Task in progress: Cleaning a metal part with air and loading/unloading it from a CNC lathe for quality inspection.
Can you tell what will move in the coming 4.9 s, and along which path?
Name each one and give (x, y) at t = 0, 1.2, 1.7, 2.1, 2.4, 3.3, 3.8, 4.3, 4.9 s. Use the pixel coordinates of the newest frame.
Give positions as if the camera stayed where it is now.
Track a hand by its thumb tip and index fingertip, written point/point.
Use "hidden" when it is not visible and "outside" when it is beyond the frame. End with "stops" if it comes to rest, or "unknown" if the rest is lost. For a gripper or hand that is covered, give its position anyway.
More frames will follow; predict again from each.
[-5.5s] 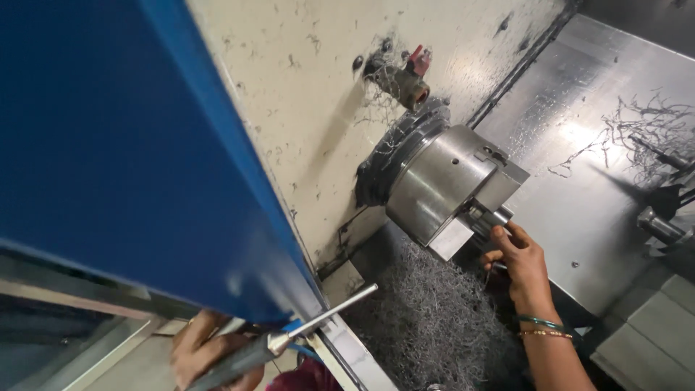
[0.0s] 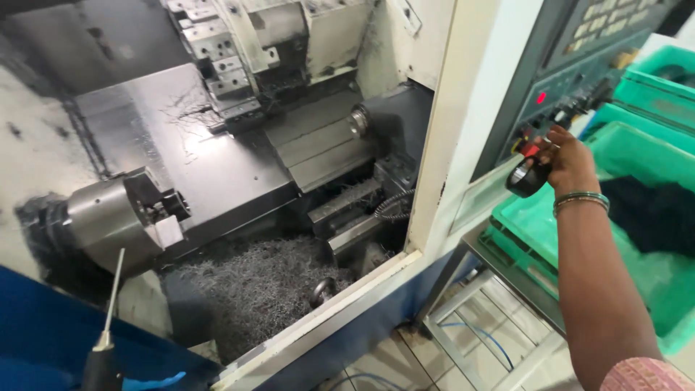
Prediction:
black air blow gun with long nozzle: (102, 358) (315, 307) (318, 340) (323, 377) outside (443, 343) (442, 341) (439, 357) (435, 336)
blue sliding lathe door with window: (49, 337) (7, 229) (275, 221) stops
black metal ring: (528, 177) hidden hidden hidden outside (300, 387) outside outside outside
left hand: (133, 376)/(125, 365) (326, 333)/(310, 315) unknown
right hand: (550, 135)/(547, 126) (468, 327)/(455, 325) outside outside outside (499, 365)/(482, 336) (494, 366)/(497, 348) (491, 368)/(497, 350) (485, 361)/(493, 354)

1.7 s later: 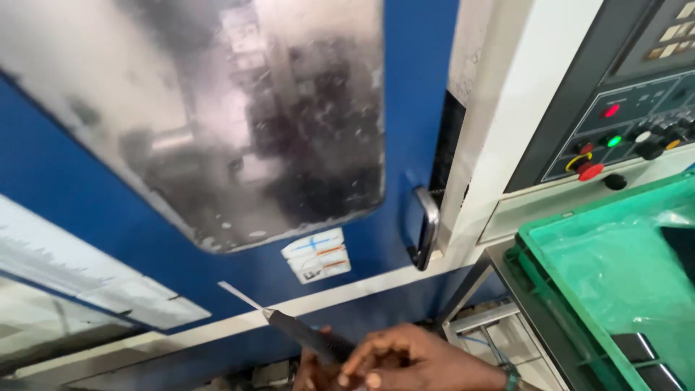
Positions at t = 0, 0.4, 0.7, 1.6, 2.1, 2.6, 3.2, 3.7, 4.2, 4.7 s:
black air blow gun with long nozzle: (314, 290) (306, 318) (300, 339) (443, 339) (441, 337) (434, 349) (434, 328) (428, 332) (398, 369) outside
black metal ring: hidden hidden (332, 390) (295, 325) (292, 338) (286, 343) (280, 343) (273, 356) (254, 349) (231, 365)
right hand: (366, 379)/(353, 374) outside (355, 388)/(339, 365) (491, 378)/(487, 347) (485, 376)/(497, 362) (480, 377)/(495, 364) (474, 366)/(489, 365) (469, 363)/(480, 354) outside outside

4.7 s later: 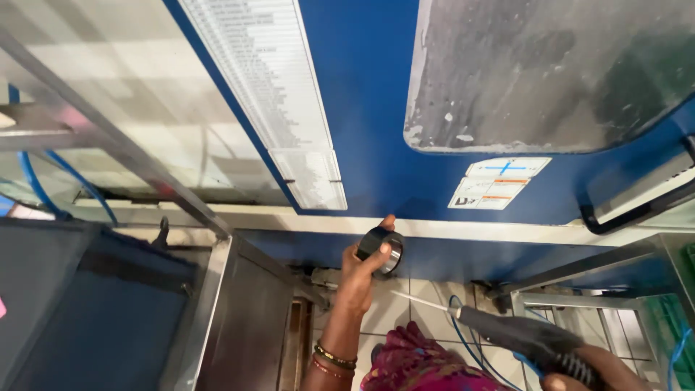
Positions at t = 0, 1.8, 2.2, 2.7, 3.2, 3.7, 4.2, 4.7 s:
black metal ring: (381, 251) outside outside outside outside outside outside outside
left hand: (391, 245)/(390, 224) outside outside outside outside outside outside outside

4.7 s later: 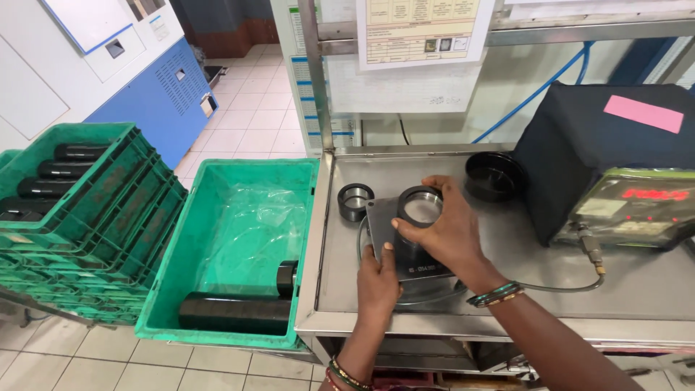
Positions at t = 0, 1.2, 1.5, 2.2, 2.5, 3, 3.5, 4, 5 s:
black metal ring: (421, 210) (425, 214) (425, 212) (429, 223) (419, 225) (426, 204) (421, 204) (422, 213) (426, 213)
left hand: (389, 243)/(391, 255) (389, 243)/(394, 256) (389, 243)/(393, 256) (451, 243)/(430, 179) (403, 197)/(399, 199) (381, 229)/(358, 222) (384, 232)/(395, 242) stops
right hand: (396, 224)/(428, 183) (432, 248)/(412, 185) (413, 247)/(417, 178) (426, 200)/(399, 195) (419, 262)/(413, 183) (411, 229)/(415, 170) (401, 224)/(422, 176) (398, 232)/(428, 186) (418, 254)/(419, 181)

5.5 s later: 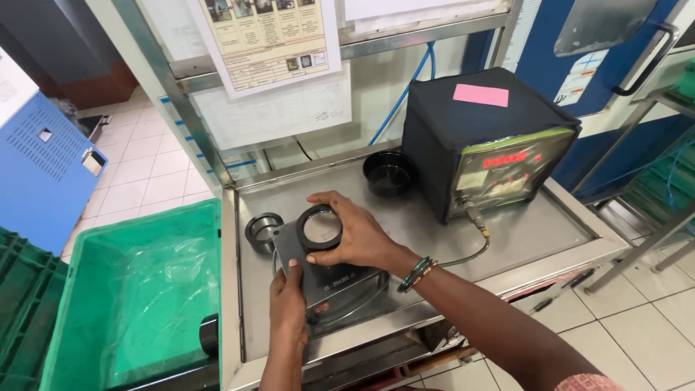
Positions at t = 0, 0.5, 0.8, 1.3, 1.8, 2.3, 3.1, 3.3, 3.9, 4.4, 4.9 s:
blue sliding lathe door with window: (597, 49) (597, 49) (597, 49) (597, 49) (597, 49) (597, 49) (597, 49) (597, 49) (597, 49) (626, 11) (619, 2)
black metal ring: (320, 228) (264, 269) (160, 324) (219, 327) hidden hidden hidden hidden hidden hidden hidden
left hand: (292, 260)/(307, 265) (233, 275)/(261, 262) (178, 310)/(169, 302) (216, 311)/(209, 338) (224, 330)/(219, 328) outside outside outside outside outside/(694, 36) outside/(690, 39)
right hand: (312, 261)/(310, 199) (259, 316)/(232, 234) (274, 318)/(256, 267) (452, 307)/(448, 298) (619, 342)/(610, 328) outside outside outside outside outside outside

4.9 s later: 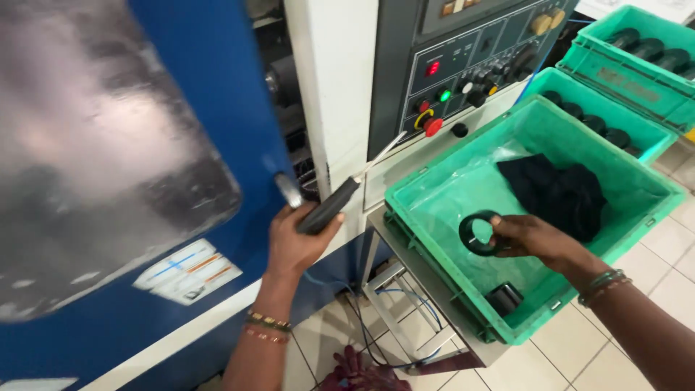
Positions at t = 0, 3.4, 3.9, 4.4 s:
black air blow gun with long nozzle: (335, 202) hidden hidden (85, 247)
blue sliding lathe door with window: (125, 190) outside stops
black metal ring: hidden (18, 172) (32, 176) (70, 161)
black metal ring: (481, 232) (25, 126) (24, 127) (69, 116)
right hand: (496, 221)/(490, 235) (37, 101)/(11, 137) (38, 104)/(7, 132) (80, 92)/(52, 118)

